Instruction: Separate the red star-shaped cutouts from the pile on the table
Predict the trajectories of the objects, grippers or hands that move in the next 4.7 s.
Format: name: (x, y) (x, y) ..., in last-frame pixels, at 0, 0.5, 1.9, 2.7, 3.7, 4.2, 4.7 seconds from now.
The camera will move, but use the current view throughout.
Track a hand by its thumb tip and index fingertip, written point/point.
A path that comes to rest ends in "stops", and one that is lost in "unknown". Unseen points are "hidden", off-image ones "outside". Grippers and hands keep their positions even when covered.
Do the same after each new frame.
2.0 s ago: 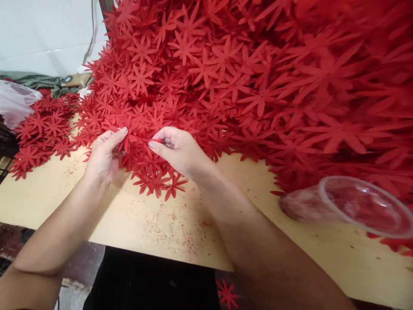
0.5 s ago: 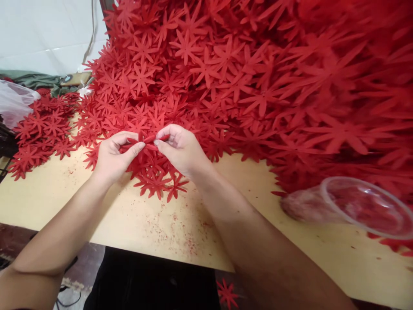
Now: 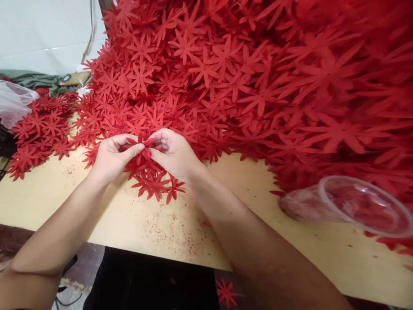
stack of red star-shaped cutouts: (145, 146) (146, 138) (158, 131) (162, 125) (145, 143) (148, 137) (176, 125)
left hand: (151, 148)/(140, 147) (145, 143)/(140, 140) (141, 134)/(129, 145) (140, 137)/(131, 136) (143, 142)/(140, 149) (150, 137)/(145, 151) (145, 141)/(134, 122)
right hand: (143, 151)/(148, 144) (150, 136)/(159, 146) (163, 130)/(178, 143) (162, 120)/(179, 137) (139, 147)/(142, 134) (147, 139)/(153, 137) (169, 117)/(177, 122)

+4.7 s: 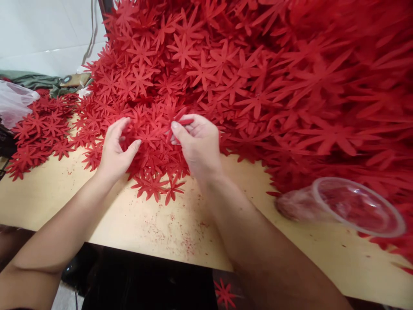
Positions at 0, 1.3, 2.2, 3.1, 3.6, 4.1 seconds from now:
stack of red star-shaped cutouts: (174, 127) (155, 135) (154, 137) (150, 133) (158, 136) (152, 140)
left hand: (144, 142)/(133, 124) (155, 142)/(140, 155) (139, 140)/(131, 121) (148, 141)/(132, 147) (140, 133)/(130, 146) (154, 150)/(151, 141)
right hand: (168, 119)/(176, 124) (155, 127)/(163, 132) (155, 140)/(158, 135) (149, 137)/(155, 129) (157, 136)/(160, 140) (147, 141)/(152, 144)

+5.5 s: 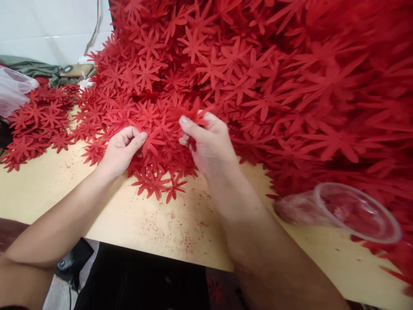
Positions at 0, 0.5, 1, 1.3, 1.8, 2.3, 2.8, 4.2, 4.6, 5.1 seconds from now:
stack of red star-shaped cutouts: (185, 117) (169, 127) (174, 123) (163, 129) (154, 136) (174, 123) (158, 138) (160, 130) (173, 116) (151, 126)
left hand: (155, 135)/(140, 145) (149, 132)/(134, 139) (146, 137)/(139, 132) (144, 133)/(137, 143) (154, 140)/(147, 144) (141, 134)/(132, 120) (162, 134)/(156, 131) (159, 122)/(149, 134) (152, 123)/(148, 115) (140, 117)/(134, 126)
right hand: (174, 116)/(182, 122) (166, 127)/(171, 127) (170, 116)/(177, 132) (161, 126)/(171, 130) (152, 134)/(154, 139) (171, 116)/(178, 127) (153, 134)/(158, 144) (156, 135)/(162, 127) (172, 116)/(177, 132) (158, 140)/(169, 133)

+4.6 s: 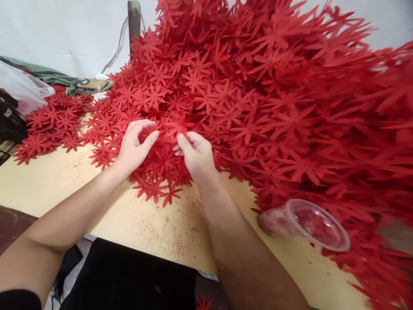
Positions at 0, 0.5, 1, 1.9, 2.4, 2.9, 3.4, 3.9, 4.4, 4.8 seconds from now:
stack of red star-shaped cutouts: (177, 131) (157, 137) (153, 136) hidden hidden hidden hidden hidden hidden hidden
stack of red star-shaped cutouts: hidden hidden hidden hidden hidden hidden hidden (166, 147) (176, 143) (177, 146)
left hand: (159, 134)/(155, 128) (149, 128)/(143, 135) (149, 137)/(150, 131) (154, 136)/(149, 142) (103, 127)/(105, 121) (84, 143)/(85, 142) (94, 117)/(101, 131) (153, 123)/(178, 134) (165, 129)/(173, 134) (180, 151)/(177, 146)
right hand: (176, 131)/(179, 144) (163, 149)/(172, 144) (165, 164)/(169, 164) (181, 143)/(183, 138) (185, 141)/(191, 126) (182, 144)/(180, 140) (179, 144)/(178, 139) (162, 148)/(177, 129) (173, 144)/(180, 139) (177, 141)/(181, 146)

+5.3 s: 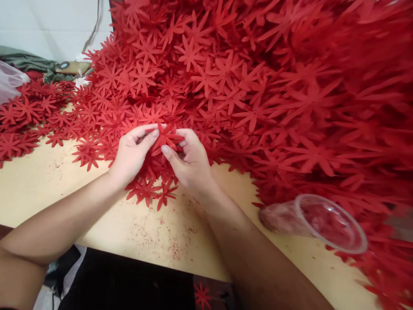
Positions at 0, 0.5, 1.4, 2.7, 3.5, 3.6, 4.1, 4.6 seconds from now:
stack of red star-shaped cutouts: (166, 138) (175, 139) (190, 133) (187, 136) (174, 141) (175, 140) (163, 148) (185, 134)
left hand: (162, 129)/(162, 128) (157, 130)/(148, 144) (156, 136)/(148, 123) (158, 138)/(151, 135) (149, 125)/(141, 130) (151, 125)/(141, 137) (170, 149)/(158, 153) (163, 142)/(150, 154)
right hand: (162, 145)/(168, 139) (173, 138)/(182, 140) (183, 132)/(186, 132) (185, 126)/(192, 152) (172, 142)/(175, 144) (173, 139)/(177, 148) (164, 143)/(168, 147) (186, 133)/(186, 132)

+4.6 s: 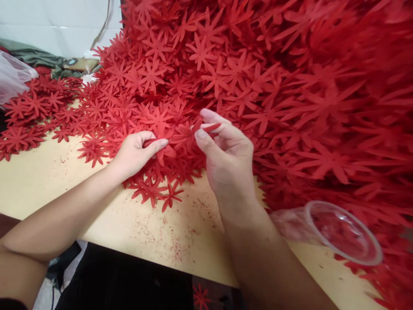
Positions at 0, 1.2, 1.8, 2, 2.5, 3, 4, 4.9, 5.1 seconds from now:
stack of red star-shaped cutouts: (194, 133) (180, 141) (204, 132) (200, 133) (189, 138) (166, 155) (191, 133) (185, 133) (158, 153)
left hand: (170, 141)/(156, 152) (168, 144)/(161, 147) (164, 144)/(159, 141) (156, 137)/(158, 119) (177, 149)/(176, 138) (164, 128)/(159, 136) (157, 139)/(152, 114) (171, 140)/(181, 140) (143, 122)/(189, 145)
right hand: (195, 132)/(195, 131) (184, 140)/(184, 138) (201, 129)/(202, 128) (196, 133)/(195, 128) (189, 131)/(203, 156) (169, 147)/(175, 153) (184, 132)/(186, 137) (178, 138)/(172, 150) (159, 158)/(146, 171)

